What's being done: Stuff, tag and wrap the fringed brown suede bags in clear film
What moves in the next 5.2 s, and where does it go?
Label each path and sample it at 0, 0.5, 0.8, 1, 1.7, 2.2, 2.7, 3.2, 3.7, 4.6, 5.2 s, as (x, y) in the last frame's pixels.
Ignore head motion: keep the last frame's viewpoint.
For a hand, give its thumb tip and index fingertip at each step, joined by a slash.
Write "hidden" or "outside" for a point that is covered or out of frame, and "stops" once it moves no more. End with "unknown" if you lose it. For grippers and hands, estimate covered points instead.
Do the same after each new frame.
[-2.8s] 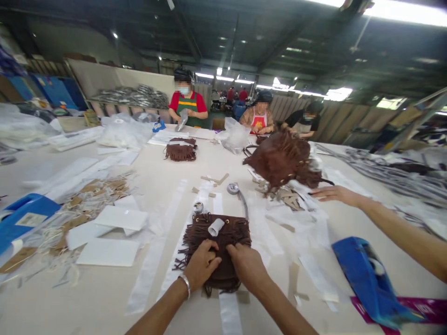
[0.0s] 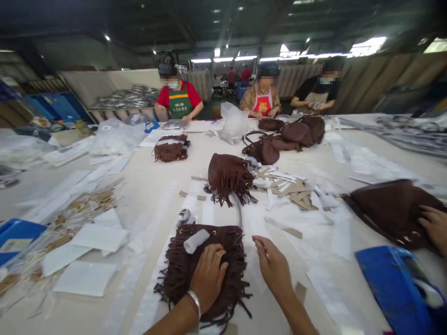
fringed brown suede bag: (206, 272) (207, 270) (207, 272) (206, 269) (205, 268) (199, 261) (199, 261) (199, 261) (199, 261) (199, 261) (197, 247)
curled white wrapping strip: (196, 241) (196, 241) (196, 241) (196, 241) (196, 241) (200, 244) (202, 251) (205, 243) (203, 242) (193, 245) (185, 247)
left hand: (223, 264)/(227, 255) (229, 264)/(226, 238) (230, 264)/(224, 239) (229, 264)/(224, 239) (219, 261)/(222, 244) (209, 268)/(219, 256) (197, 267)/(204, 253) (203, 266)/(207, 251) (204, 263)/(208, 251) (192, 268)/(198, 258) (171, 240)/(173, 235)
right hand: (261, 246)/(255, 240) (230, 218)/(233, 223) (231, 217)/(235, 221) (234, 220)/(235, 221) (227, 290)/(220, 274) (212, 257)/(202, 232) (212, 263)/(202, 253) (208, 195)/(201, 191) (187, 203)/(189, 200) (182, 197)/(183, 194) (178, 213)/(183, 211)

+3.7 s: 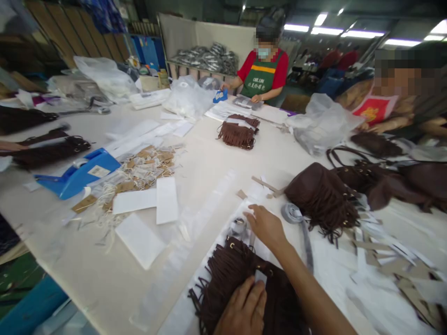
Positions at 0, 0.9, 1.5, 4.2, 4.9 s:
fringed brown suede bag: (250, 298) (250, 298) (255, 284) hidden (258, 284)
curled white wrapping strip: (261, 278) (256, 282) (252, 284) stops
kraft hang tag with string: hidden hidden hidden (155, 132) (250, 211)
left hand: (259, 311)/(265, 296) (249, 316)/(258, 305) (227, 256)/(230, 250) (154, 131)/(153, 137) (250, 208)/(242, 208)
right hand: (251, 214)/(252, 210) (255, 210)/(253, 204) (237, 220)/(239, 217) unknown

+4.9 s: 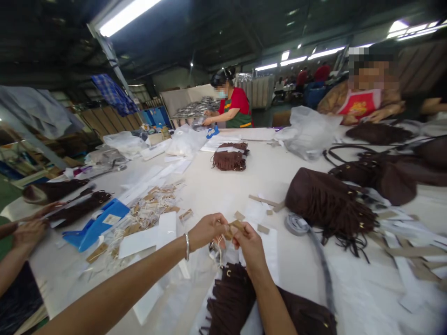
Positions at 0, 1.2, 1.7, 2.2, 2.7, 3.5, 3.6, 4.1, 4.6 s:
kraft hang tag with string: (235, 229) (218, 248) (219, 257) (217, 248) (230, 245) (221, 258) (221, 259) (221, 258) (218, 262)
left hand: (232, 225)/(228, 227) (220, 235)/(222, 238) (225, 233)/(223, 243) (218, 217)/(218, 223) (237, 224)/(237, 232) (218, 265)/(218, 258) (217, 265)/(218, 259) (219, 265)/(222, 261) (214, 268)/(225, 260)
right hand: (235, 225)/(234, 225) (223, 239)/(221, 241) (229, 237)/(224, 239) (241, 235)/(238, 220) (240, 231)/(239, 232) (226, 250)/(223, 256) stops

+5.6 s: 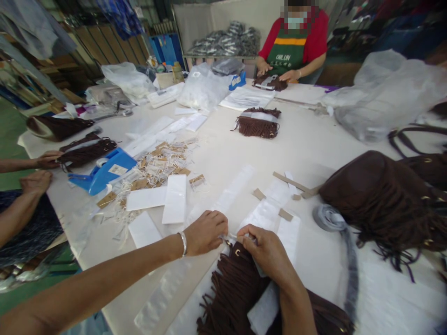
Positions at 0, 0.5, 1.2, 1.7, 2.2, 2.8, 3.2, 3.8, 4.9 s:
kraft hang tag with string: (229, 241) (233, 239) (231, 239) (230, 239) (226, 231) stops
left hand: (223, 241)/(227, 234) (237, 237)/(238, 238) (240, 239)/(230, 235) (227, 246)/(231, 234) (225, 236)/(225, 236) stops

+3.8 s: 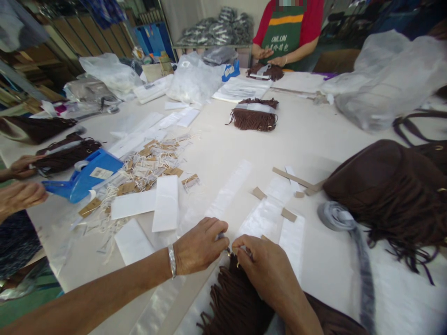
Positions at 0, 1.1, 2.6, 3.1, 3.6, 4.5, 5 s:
kraft hang tag with string: (223, 238) (223, 238) hidden hidden (230, 250) (227, 256) (228, 254)

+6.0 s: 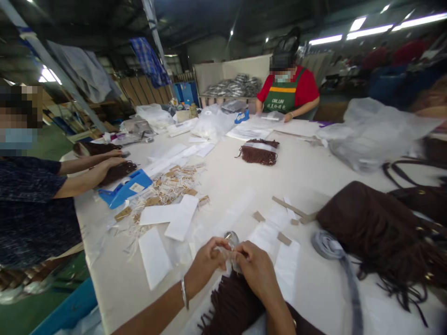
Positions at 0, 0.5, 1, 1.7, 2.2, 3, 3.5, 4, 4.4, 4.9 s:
kraft hang tag with string: (230, 257) (234, 259) (232, 260) (230, 262) (239, 263) (248, 258) (241, 256) (252, 256) (249, 253) (241, 250)
left hand: (228, 253)/(228, 248) (233, 255)/(231, 258) (231, 255)/(229, 258) (227, 256)/(227, 258) (225, 259)/(231, 254) (230, 253)/(233, 246) (239, 259)/(238, 246) (245, 256)/(245, 252) (241, 254)/(246, 246) (241, 256)/(247, 235)
right hand: (237, 253)/(235, 258) (238, 250)/(235, 255) (236, 252)/(231, 255) (238, 252)/(234, 255) (244, 265)/(243, 259) (262, 253)/(258, 244) (253, 257)/(251, 250) (260, 265)/(252, 250) (257, 250)/(254, 244) (243, 245)/(242, 246)

